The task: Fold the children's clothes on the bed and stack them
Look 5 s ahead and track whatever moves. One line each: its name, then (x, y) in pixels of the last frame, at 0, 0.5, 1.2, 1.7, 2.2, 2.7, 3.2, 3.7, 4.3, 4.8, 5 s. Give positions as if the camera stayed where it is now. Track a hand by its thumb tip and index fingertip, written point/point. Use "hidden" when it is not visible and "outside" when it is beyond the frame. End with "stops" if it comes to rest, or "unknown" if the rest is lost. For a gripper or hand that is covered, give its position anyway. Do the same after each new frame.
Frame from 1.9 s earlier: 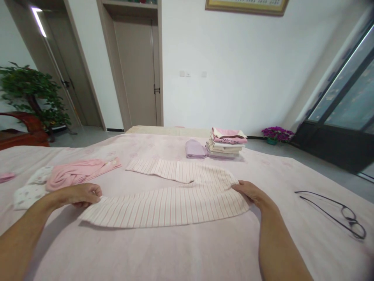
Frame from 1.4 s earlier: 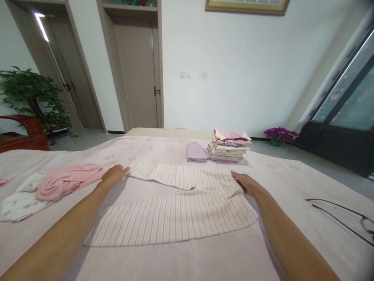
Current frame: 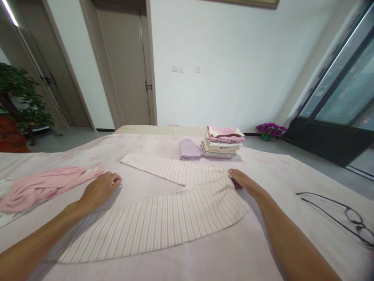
left hand: (120, 180)/(119, 184) (93, 212)/(87, 217) (165, 225)/(170, 203) (136, 231)/(144, 206) (111, 211)/(113, 195) (110, 211)/(112, 196) (110, 211)/(112, 196) (111, 210)/(113, 195) (112, 206)/(115, 192) unknown

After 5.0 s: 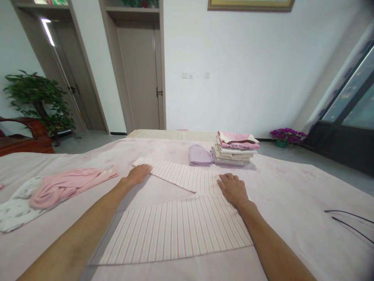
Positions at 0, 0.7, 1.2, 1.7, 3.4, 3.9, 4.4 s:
cream striped children's pants: (182, 212) (185, 211) (182, 211) (177, 215) (172, 229) (169, 229) (179, 195)
left hand: (150, 168)/(150, 170) (149, 162)/(154, 159) (146, 163)/(147, 162) (124, 178)/(131, 174) (75, 228)/(77, 225) (89, 216)/(86, 214) unknown
right hand: (220, 181)/(220, 177) (220, 180)/(221, 176) (227, 179)/(226, 173) (232, 180)/(233, 180) (266, 203)/(260, 207) (243, 199)/(245, 198) (237, 184)/(240, 179)

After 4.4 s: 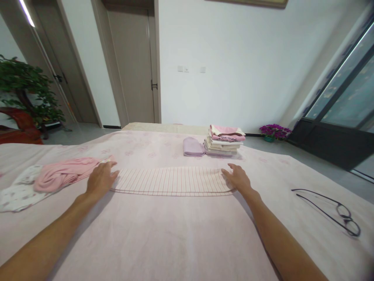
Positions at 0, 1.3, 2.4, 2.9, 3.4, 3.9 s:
right hand: (224, 170)/(227, 165) (207, 189)/(207, 193) (211, 196)/(210, 198) (221, 183)/(217, 182) stops

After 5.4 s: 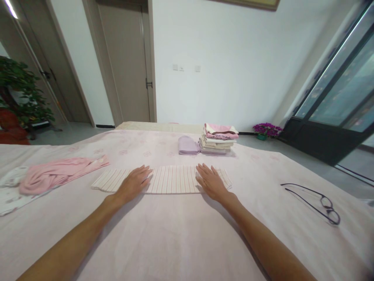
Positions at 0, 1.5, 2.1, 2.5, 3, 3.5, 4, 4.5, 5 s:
cream striped children's pants: (167, 180) (165, 180) (166, 180) (166, 179) (179, 179) stops
left hand: (150, 179)/(153, 172) (108, 177)/(111, 172) (108, 177)/(94, 180) (119, 169)/(113, 167) (144, 185)/(143, 181) (144, 183)/(147, 183) (148, 184)/(150, 186) (146, 183)/(147, 183) (146, 186)/(149, 185)
right hand: (198, 177)/(196, 168) (206, 178)/(207, 168) (205, 177)/(207, 169) (205, 177)/(207, 169) (207, 177)/(207, 170) (194, 183)/(189, 179) stops

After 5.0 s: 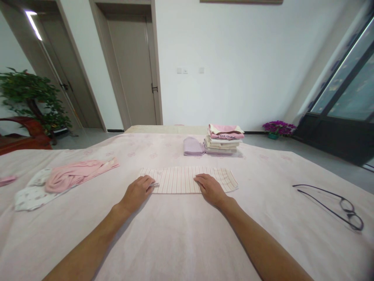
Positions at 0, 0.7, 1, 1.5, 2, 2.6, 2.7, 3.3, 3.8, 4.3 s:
cream striped children's pants: (184, 180) (191, 179) (188, 179) (191, 176) (200, 180) stops
left hand: (152, 186)/(155, 186) (163, 181)/(165, 181) (162, 184)/(166, 173) (160, 188)/(166, 175) (169, 190)/(179, 180) (172, 190)/(180, 188) (172, 190)/(180, 188) (174, 180)/(177, 182) (189, 186)/(189, 174) (173, 171)/(171, 173)
right hand: (200, 183)/(194, 180) (171, 167)/(170, 176) (173, 167)/(173, 164) (205, 162)/(198, 156) (229, 172)/(225, 163) (231, 177)/(227, 169) (231, 177)/(227, 169) (227, 172)/(224, 166) (216, 179)/(214, 170) (228, 173)/(230, 175)

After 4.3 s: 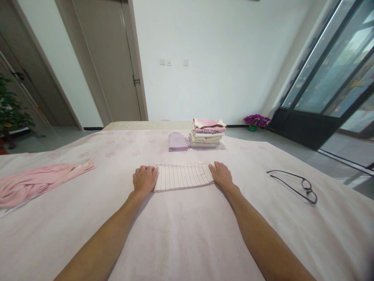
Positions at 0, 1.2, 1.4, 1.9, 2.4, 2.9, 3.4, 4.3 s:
cream striped children's pants: (183, 176) (172, 178) (168, 179) (163, 180) (163, 180) (160, 180) (164, 179) (185, 172)
left hand: (157, 168)/(154, 170) (151, 174)/(153, 165) (161, 182)/(161, 170) (161, 183)/(160, 169) (141, 176)/(135, 168) (137, 179)/(134, 175) (150, 166)/(151, 164) (176, 174)/(176, 163)
right hand: (212, 165)/(214, 167) (199, 167)/(197, 164) (190, 172)/(189, 163) (170, 180)/(172, 168) (170, 180)/(172, 168) (153, 184)/(156, 171) (158, 165)/(152, 168) (186, 173)/(184, 167)

